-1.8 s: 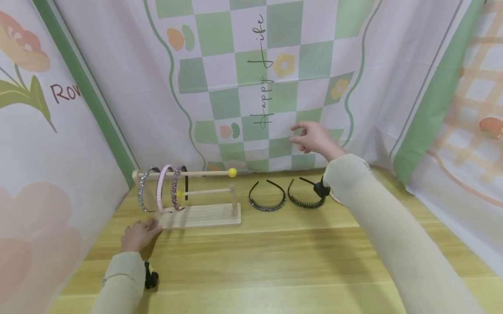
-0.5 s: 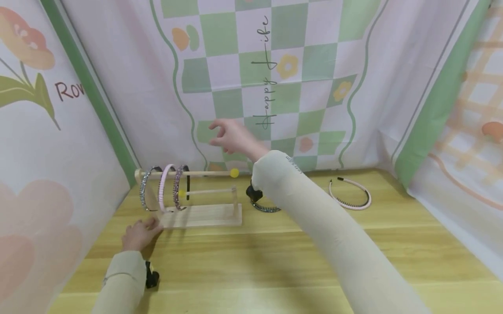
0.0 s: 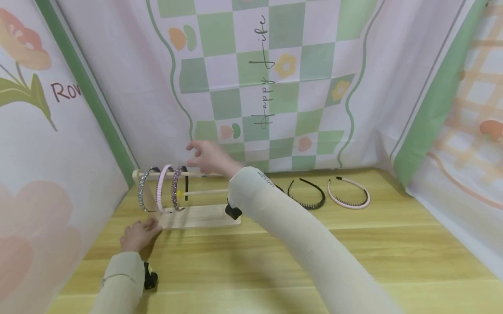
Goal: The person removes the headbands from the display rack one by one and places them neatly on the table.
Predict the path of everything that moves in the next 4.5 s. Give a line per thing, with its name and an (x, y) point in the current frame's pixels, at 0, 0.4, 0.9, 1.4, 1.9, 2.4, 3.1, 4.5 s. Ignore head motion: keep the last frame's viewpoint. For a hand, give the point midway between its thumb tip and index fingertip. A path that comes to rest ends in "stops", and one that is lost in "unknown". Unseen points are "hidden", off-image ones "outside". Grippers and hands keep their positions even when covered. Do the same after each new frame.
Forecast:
black toothed headband with purple beads: (175, 183) (175, 183) (175, 183) (179, 184) (184, 180) (200, 171) (228, 163) (281, 191)
right hand: (196, 156) (186, 171) (182, 179) (184, 178) (189, 170) (206, 159) (234, 151) (289, 182)

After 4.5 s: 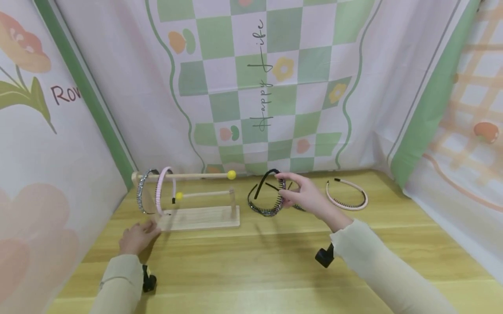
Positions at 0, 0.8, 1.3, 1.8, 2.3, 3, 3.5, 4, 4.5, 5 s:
black toothed headband with purple beads: (280, 192) (292, 220) (290, 239) (283, 254) (278, 258) (277, 259) (288, 233) stops
right hand: (288, 183) (299, 211) (305, 235) (297, 254) (288, 259) (287, 250) (282, 218) (262, 191) (233, 180) (199, 174)

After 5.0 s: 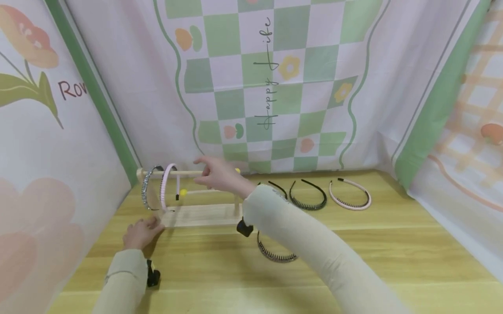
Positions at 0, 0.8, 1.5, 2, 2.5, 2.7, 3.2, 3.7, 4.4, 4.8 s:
pink toothed headband: (163, 182) (163, 182) (164, 183) (165, 184) (166, 185) (167, 183) (175, 178) (192, 170) (222, 161) (240, 157)
right hand: (204, 172) (181, 177) (173, 175) (173, 175) (173, 175) (175, 172) (183, 166) (201, 157) (231, 151) (250, 147)

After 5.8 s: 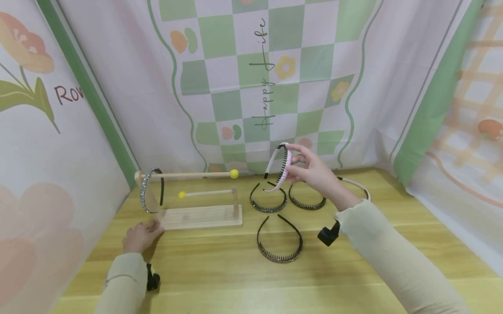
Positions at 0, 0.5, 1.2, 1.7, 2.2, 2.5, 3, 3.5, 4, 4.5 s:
pink toothed headband: (285, 166) (307, 183) (324, 210) (342, 224) (338, 245) (334, 254) stops
right hand: (296, 157) (317, 174) (335, 201) (348, 225) (348, 245) (343, 253) (338, 251) (331, 234) (316, 194) (291, 169)

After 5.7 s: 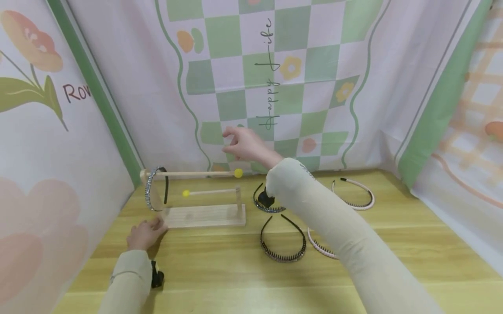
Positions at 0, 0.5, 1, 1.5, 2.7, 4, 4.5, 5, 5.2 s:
black headband with silver-blue rhinestones: (148, 186) (148, 186) (148, 186) (148, 186) (152, 187) (184, 161) (204, 156) (223, 153) (232, 153)
right hand: (232, 143) (204, 148) (180, 166) (161, 186) (157, 186) (193, 157) (212, 153) (232, 151) (241, 151)

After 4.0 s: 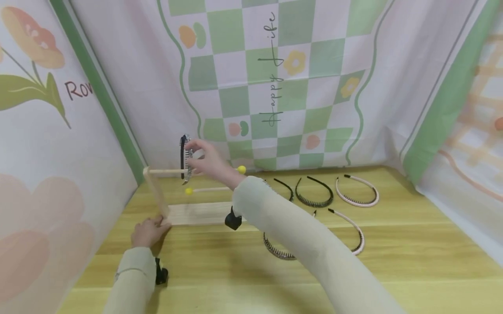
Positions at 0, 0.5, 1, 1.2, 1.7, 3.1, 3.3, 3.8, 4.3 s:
black headband with silver-blue rhinestones: (187, 159) (206, 154) (226, 151) (235, 150) (261, 148) (362, 167) (374, 174) (396, 192) (412, 217)
right hand: (196, 155) (215, 150) (235, 148) (244, 148) (271, 148) (369, 171) (380, 176) (402, 192) (415, 215)

